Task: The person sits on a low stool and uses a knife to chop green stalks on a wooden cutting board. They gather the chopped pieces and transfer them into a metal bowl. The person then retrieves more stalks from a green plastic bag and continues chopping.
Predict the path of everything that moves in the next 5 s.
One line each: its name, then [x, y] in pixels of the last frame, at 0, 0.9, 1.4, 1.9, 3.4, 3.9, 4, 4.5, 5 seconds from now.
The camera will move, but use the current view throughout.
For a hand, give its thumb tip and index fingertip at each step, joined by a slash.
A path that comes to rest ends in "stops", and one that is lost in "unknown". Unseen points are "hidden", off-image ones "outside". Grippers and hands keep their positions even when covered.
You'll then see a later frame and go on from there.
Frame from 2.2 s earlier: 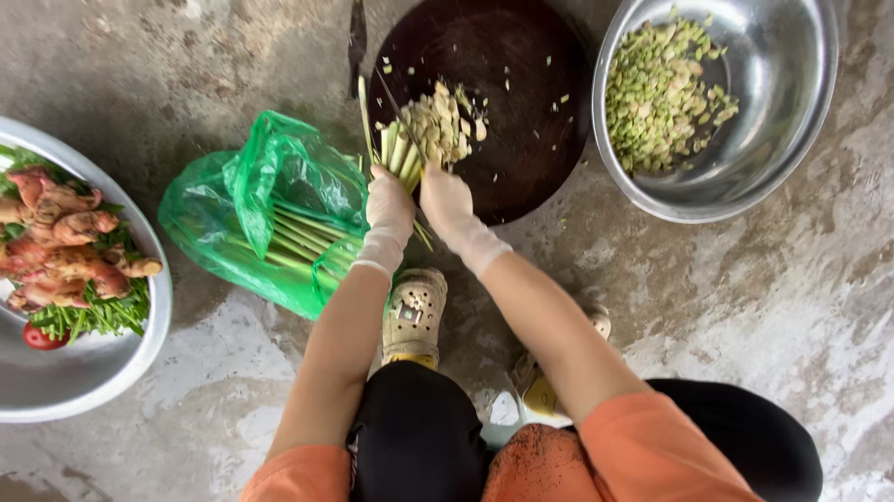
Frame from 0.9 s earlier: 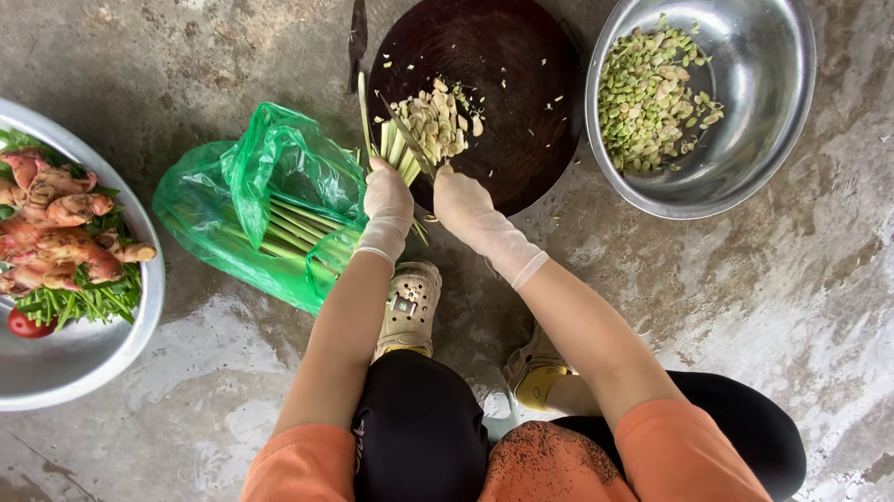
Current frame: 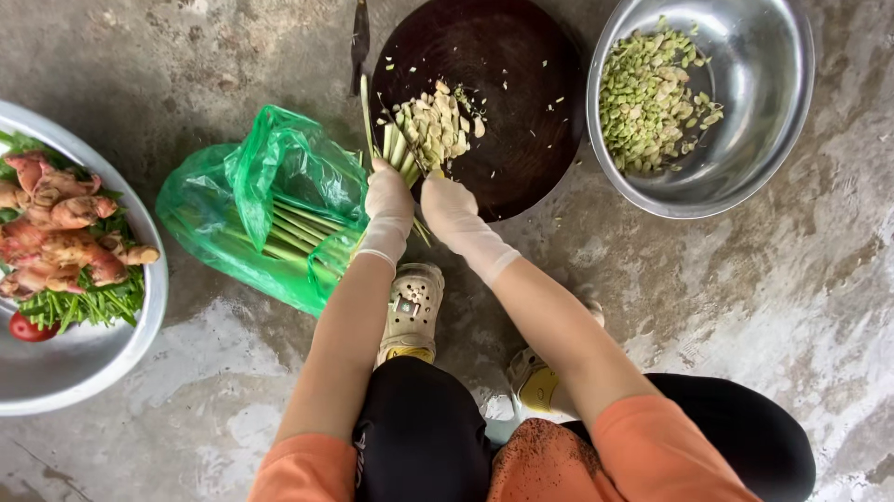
large kitchen knife with wooden handle: [416, 153] [470, 165] [523, 108] [530, 107] [530, 107] [526, 97] [528, 97] [523, 104] [523, 104]
bunch of green lemongrass stalks: [395, 163] [399, 165] [411, 167] [402, 173] [396, 167] [403, 172] [402, 171] [414, 170] [398, 175]
pile of sliced lemongrass: [437, 125] [467, 117] [463, 118] [470, 100] stops
left hand: [397, 187]/[380, 172] [410, 169]/[382, 149] [423, 172]/[396, 152] [424, 171]/[400, 153] [413, 182]/[407, 179] [401, 190]/[385, 182] [400, 189]/[384, 181] [413, 179]/[402, 174] [412, 194]/[398, 191]
right hand: [436, 196]/[441, 181] [493, 190]/[501, 193] [536, 150]/[545, 122] [449, 167]/[417, 147] [444, 170]/[441, 179] [526, 156]/[536, 122] [527, 153]/[539, 118] [418, 119]/[424, 110] [477, 122]/[501, 102]

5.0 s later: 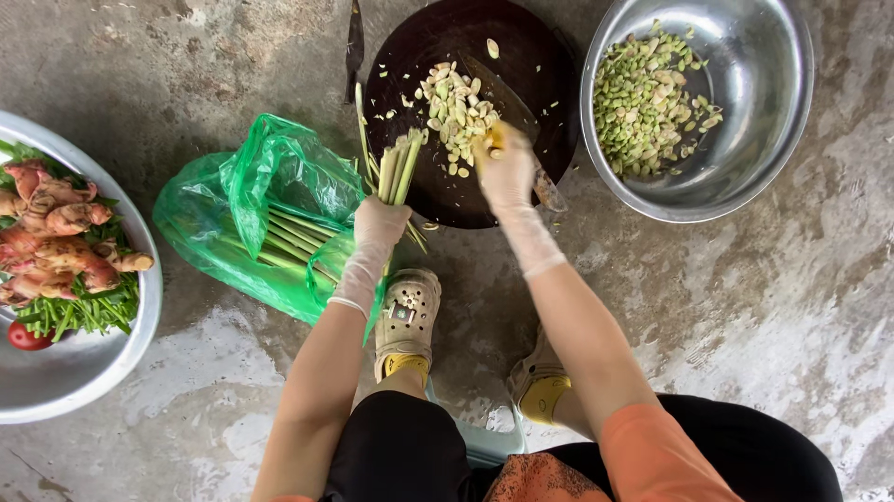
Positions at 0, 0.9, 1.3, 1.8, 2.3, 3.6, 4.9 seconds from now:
large kitchen knife with wooden handle: [517, 117] [432, 148] [413, 138] [427, 167] [418, 145] [414, 147] [406, 144]
right hand: [470, 135]/[495, 114] [459, 195]/[470, 190] [438, 189]/[443, 186] [455, 207]/[461, 205] [448, 196]/[454, 193] [440, 194]/[445, 184] [432, 190]/[442, 175]

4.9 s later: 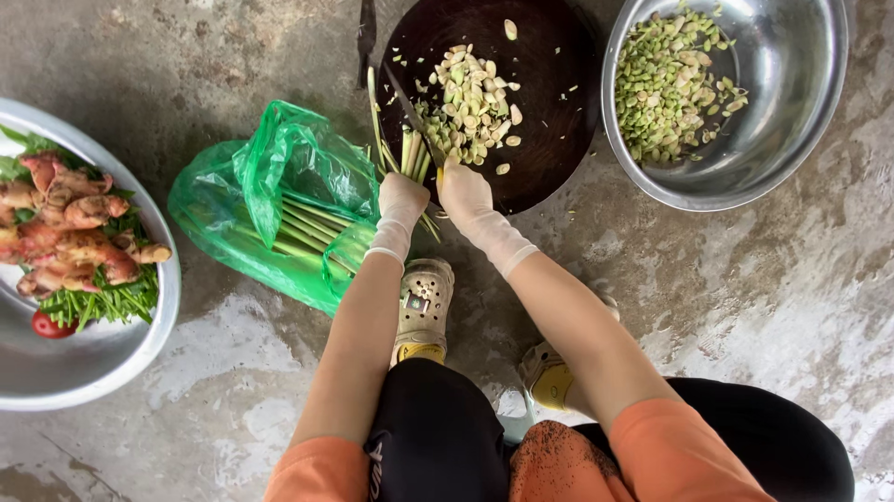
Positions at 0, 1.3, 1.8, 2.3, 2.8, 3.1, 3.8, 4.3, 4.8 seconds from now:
large kitchen knife with wooden handle: [420, 128] [420, 146] [422, 142] [417, 141] [413, 136] [431, 130] [477, 129] [546, 140] [581, 108]
bunch of green lemongrass stalks: [411, 169] [411, 171] [412, 167] [410, 167] [403, 166] [404, 173] [406, 168] [401, 168] [441, 182]
pile of sliced lemongrass: [471, 105] [471, 105] [471, 105] [471, 105] [471, 105] [470, 108] [486, 86] stops
left hand: [419, 193]/[407, 192] [418, 192]/[409, 189] [416, 193]/[409, 190] [417, 189]/[407, 187] [416, 187]/[400, 185] [413, 191]/[401, 187] [415, 186]/[403, 181] [411, 186]/[401, 185] [462, 188]/[453, 183]
right hand: [445, 175]/[454, 161] [452, 188]/[456, 186] [458, 191]/[463, 191] [447, 186]/[450, 184] [438, 184]/[440, 181] [458, 166]/[458, 166] [487, 158]/[498, 156] [524, 158]/[540, 141] [510, 135]/[530, 118]

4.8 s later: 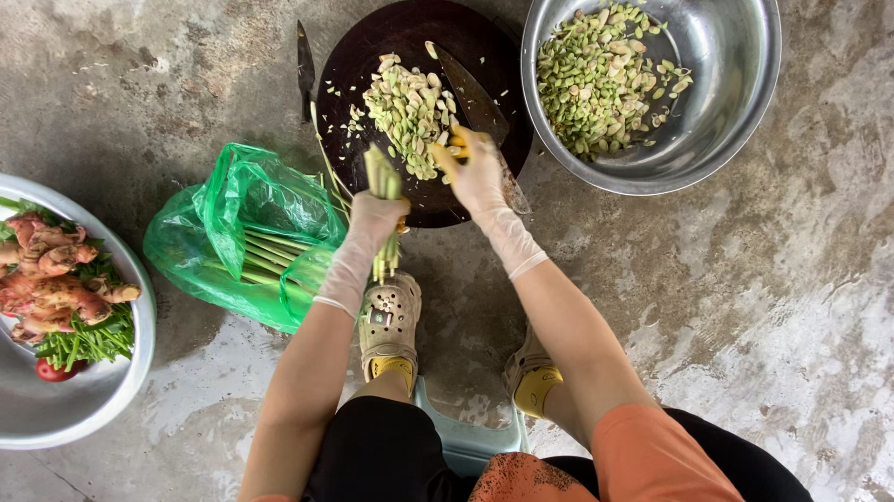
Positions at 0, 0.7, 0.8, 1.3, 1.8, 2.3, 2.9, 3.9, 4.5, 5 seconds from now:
large kitchen knife with wooden handle: [482, 114] [482, 114] [482, 114] [472, 110] [376, 170] [357, 150] [347, 148] [355, 183] [341, 177] [333, 171]
bunch of green lemongrass stalks: [384, 206] [396, 217] [388, 203] [364, 194] stops
left hand: [404, 210]/[397, 206] [422, 216]/[422, 219] [410, 216]/[405, 215] [364, 211]/[348, 204] [355, 205]/[348, 205] [359, 208]/[348, 205] [360, 209]/[349, 205] stops
right hand: [436, 153]/[458, 132] [369, 133]/[362, 142] [386, 131]/[383, 119] [487, 156]/[498, 128] [410, 203]/[420, 200] [393, 191]/[402, 188] [392, 190]/[398, 189] [403, 217]/[407, 213] [401, 209]/[404, 206] [389, 207]/[393, 205]

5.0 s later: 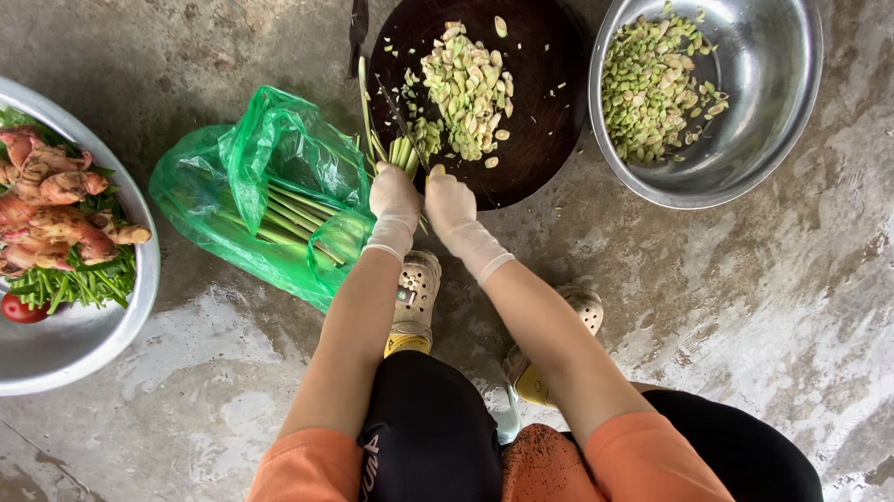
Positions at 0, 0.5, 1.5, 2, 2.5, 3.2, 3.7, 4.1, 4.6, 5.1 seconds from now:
large kitchen knife with wooden handle: [409, 135] [411, 144] [411, 140] [436, 130] [491, 143] [584, 95] [584, 95] [584, 95] [550, 89] [443, 142]
bunch of green lemongrass stalks: [401, 165] [401, 162] [402, 161] [402, 164] [402, 168] [444, 162] [485, 185] [448, 178] [402, 161] [402, 157]
left hand: [402, 185]/[388, 180] [399, 180]/[387, 175] [401, 181]/[384, 170] [409, 178]/[389, 173] [408, 184]/[386, 169] [462, 164]/[450, 148] [498, 198]/[495, 190] [464, 188]/[456, 189] [402, 174]/[391, 170] [391, 170]/[384, 170]
right hand: [437, 183]/[440, 182] [440, 193]/[443, 191] [433, 186]/[434, 189] [451, 166]/[462, 167] [483, 173]/[491, 182] [512, 122]/[535, 106] [488, 108]/[481, 117] [476, 106]/[458, 107] [542, 138]/[560, 107] [461, 180]/[470, 181]

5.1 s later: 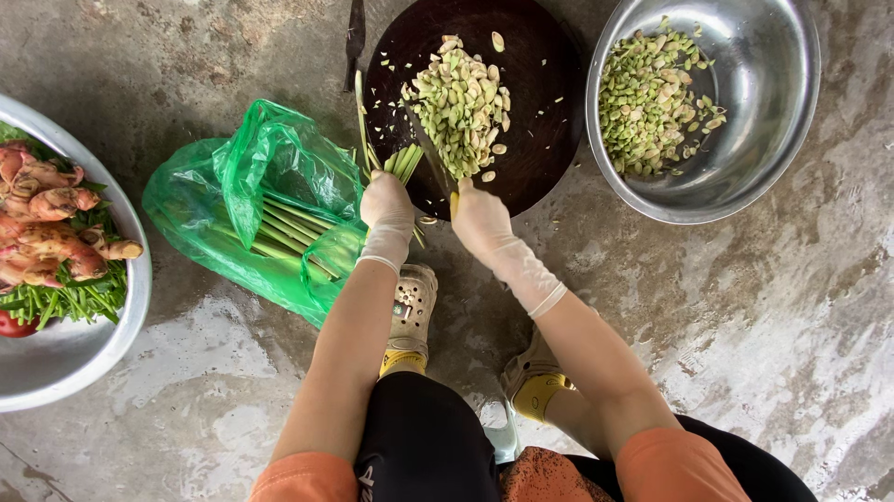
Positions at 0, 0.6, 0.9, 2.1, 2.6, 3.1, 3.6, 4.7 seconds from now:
large kitchen knife with wooden handle: [436, 162] [417, 145] [415, 153] [411, 163] [406, 153] [397, 148] [393, 154] [437, 178]
right hand: [456, 198]/[465, 198] [437, 190]/[449, 186] [442, 200]/[446, 191] [447, 209]/[450, 203] [436, 196]/[441, 190] [428, 197]/[431, 189] [428, 198]/[432, 193] [455, 201]/[464, 205]

